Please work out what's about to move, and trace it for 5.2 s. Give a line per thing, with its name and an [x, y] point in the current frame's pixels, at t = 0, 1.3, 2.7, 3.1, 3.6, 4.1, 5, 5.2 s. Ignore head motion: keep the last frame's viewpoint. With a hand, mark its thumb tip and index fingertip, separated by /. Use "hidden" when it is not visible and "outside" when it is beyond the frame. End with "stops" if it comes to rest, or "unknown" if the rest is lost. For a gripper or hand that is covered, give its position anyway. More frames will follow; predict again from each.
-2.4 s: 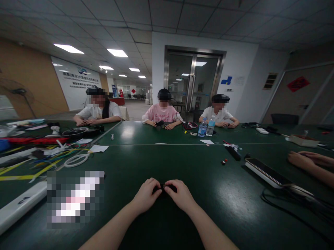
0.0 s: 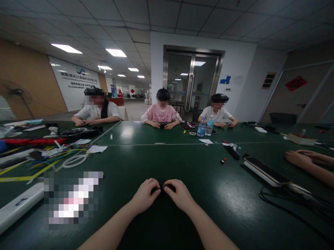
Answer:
small battery: hidden [167, 182] [193, 167] [176, 176] [171, 182] [165, 188] stops
right hand: [166, 188]/[164, 185] [168, 184]/[166, 181] [193, 168]/[193, 166] [176, 179]/[175, 175] [165, 190]/[162, 187] [168, 191]/[164, 181] [166, 191]/[163, 185] [165, 189]/[163, 186]

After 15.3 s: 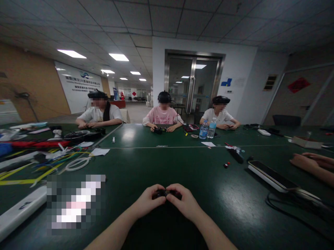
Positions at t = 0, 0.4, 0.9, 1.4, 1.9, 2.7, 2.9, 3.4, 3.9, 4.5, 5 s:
small battery: hidden hidden [171, 187] [181, 177] [186, 174] [168, 193] [167, 192] [167, 193] [168, 190] [168, 191] [167, 195]
left hand: [166, 199]/[167, 194] [166, 199]/[166, 193] [166, 199]/[166, 192] [166, 199]/[167, 191] [167, 200]/[168, 191] [166, 200]/[167, 192] [166, 198]/[166, 191] [164, 193]/[165, 191] [165, 192]/[167, 189] [166, 193]/[167, 194] [167, 197]/[166, 195]
right hand: [168, 196]/[166, 190] [168, 196]/[165, 191] [171, 189]/[169, 184] [181, 179]/[180, 173] [187, 177]/[186, 170] [168, 197]/[166, 193] [167, 196]/[166, 192] [168, 196]/[165, 190] [171, 193]/[166, 190] [169, 195]/[165, 188] [170, 196]/[164, 193]

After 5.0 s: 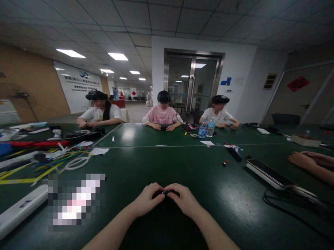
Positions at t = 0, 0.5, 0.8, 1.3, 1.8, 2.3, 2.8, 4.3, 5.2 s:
small battery: [165, 192] [166, 192] [167, 191] [167, 190] [169, 187] [176, 178] [184, 173] [167, 190] [167, 190]
left hand: [165, 195]/[165, 193] [166, 195]/[166, 191] [165, 196]/[166, 192] [164, 196]/[165, 188] [164, 197]/[165, 189] [164, 196]/[164, 189] stops
right hand: [169, 194]/[163, 191] [168, 194]/[164, 191] [167, 195]/[165, 187] [169, 193]/[165, 190] [171, 191]/[167, 186] [177, 180]/[175, 173] [184, 176]/[184, 169] [168, 194]/[166, 189] [169, 197]/[164, 184]

